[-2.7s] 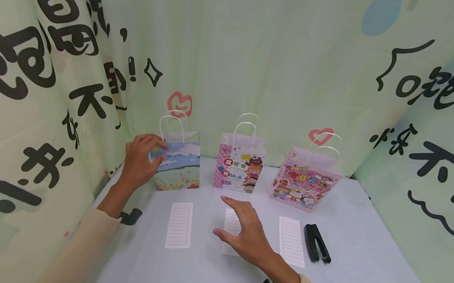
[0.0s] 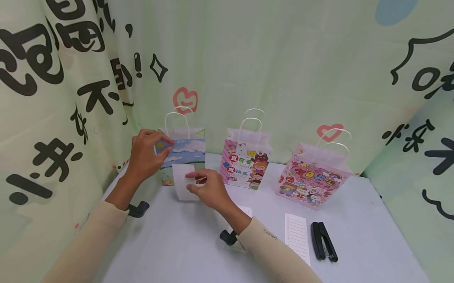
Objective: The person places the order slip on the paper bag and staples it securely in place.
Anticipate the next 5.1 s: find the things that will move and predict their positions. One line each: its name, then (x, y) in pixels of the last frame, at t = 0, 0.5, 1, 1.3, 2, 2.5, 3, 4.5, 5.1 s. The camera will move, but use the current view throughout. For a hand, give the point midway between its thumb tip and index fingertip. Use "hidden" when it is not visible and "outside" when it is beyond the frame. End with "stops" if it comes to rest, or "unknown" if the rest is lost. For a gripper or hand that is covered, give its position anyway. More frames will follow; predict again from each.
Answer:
white order slip: (184, 182) (181, 161) (179, 159) (180, 156) stops
black stapler: (323, 241) (323, 241) (323, 241) (323, 241) (323, 241) (322, 240) (321, 238) (286, 216) (250, 194)
right hand: (194, 180) (191, 158) (189, 155) (196, 159) (245, 189) (289, 210) (321, 227) (288, 214) (253, 193)

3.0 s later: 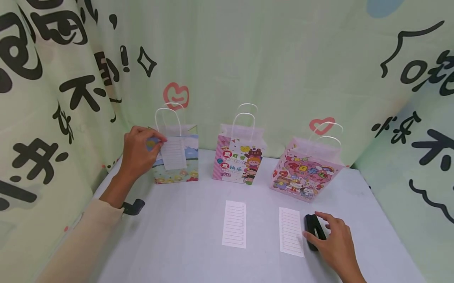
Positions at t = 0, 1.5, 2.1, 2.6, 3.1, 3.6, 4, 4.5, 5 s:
black stapler: (314, 231) (281, 211) (244, 190) (219, 173) (198, 153) (176, 133) (167, 129) stops
right hand: (314, 220) (282, 208) (247, 189) (224, 174) (202, 158) (182, 137) (174, 133) stops

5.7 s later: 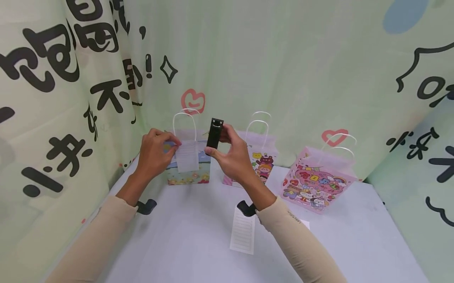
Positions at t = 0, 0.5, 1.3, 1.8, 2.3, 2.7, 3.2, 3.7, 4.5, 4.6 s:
white order slip: (243, 231) (243, 231) (243, 231) (243, 231) (243, 231) (243, 231) (243, 231) (245, 229) (247, 220) (247, 211)
black stapler: (214, 134) (246, 171) (288, 206) (298, 218) (297, 222) (301, 226) stops
left hand: (186, 145) (186, 145) (178, 137) (210, 139) (239, 147) (249, 153) stops
right hand: (216, 138) (247, 173) (285, 204) (295, 219) (295, 222) (281, 214) (255, 218) (252, 219) (253, 211) (254, 204)

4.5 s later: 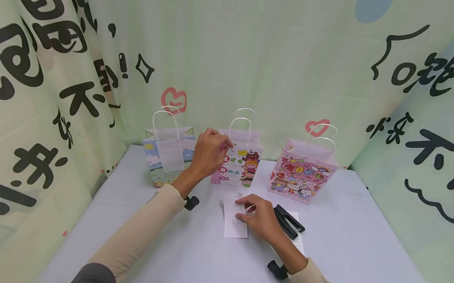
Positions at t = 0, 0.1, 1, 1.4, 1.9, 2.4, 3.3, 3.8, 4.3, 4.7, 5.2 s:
white order slip: (236, 217) (235, 208) (235, 166) (235, 166) (236, 163) stops
black stapler: (288, 221) (288, 221) (288, 221) (288, 221) (288, 221) (288, 221) (283, 219) (283, 219) (273, 199) (260, 178) (249, 149)
right hand: (242, 207) (242, 200) (245, 162) (246, 162) (248, 161) (267, 178) (285, 215) (286, 220) (276, 199) (264, 180) (251, 153)

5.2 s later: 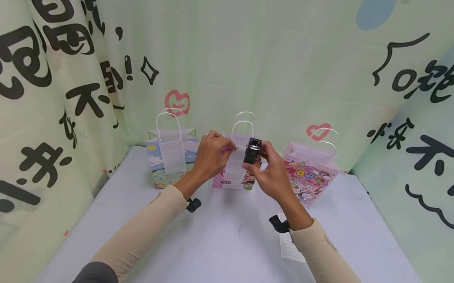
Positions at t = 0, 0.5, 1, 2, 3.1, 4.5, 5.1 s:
black stapler: (253, 151) (243, 143) (243, 141) (258, 138) (303, 192) (322, 230) (324, 232)
left hand: (240, 149) (240, 148) (240, 148) (238, 148) (238, 149) (274, 159) (304, 166)
right hand: (253, 155) (246, 147) (246, 146) (259, 141) (309, 194) (327, 229) (306, 223)

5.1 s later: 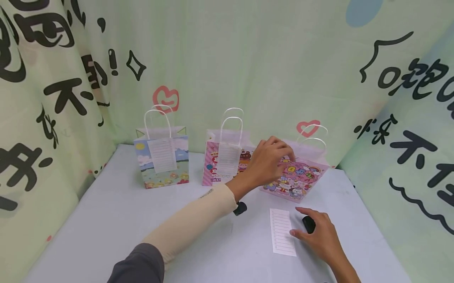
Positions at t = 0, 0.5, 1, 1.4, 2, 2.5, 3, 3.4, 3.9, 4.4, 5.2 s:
white order slip: (282, 232) (282, 232) (284, 227) (287, 217) (296, 181) (296, 178) (297, 174) stops
black stapler: (309, 225) (309, 225) (309, 225) (309, 225) (309, 225) (309, 225) (309, 225) (309, 225) (314, 226) (313, 226) (320, 193)
right hand: (297, 218) (287, 222) (291, 217) (294, 209) (308, 178) (306, 173) (315, 183) (318, 204) (315, 222) (313, 228) (316, 190)

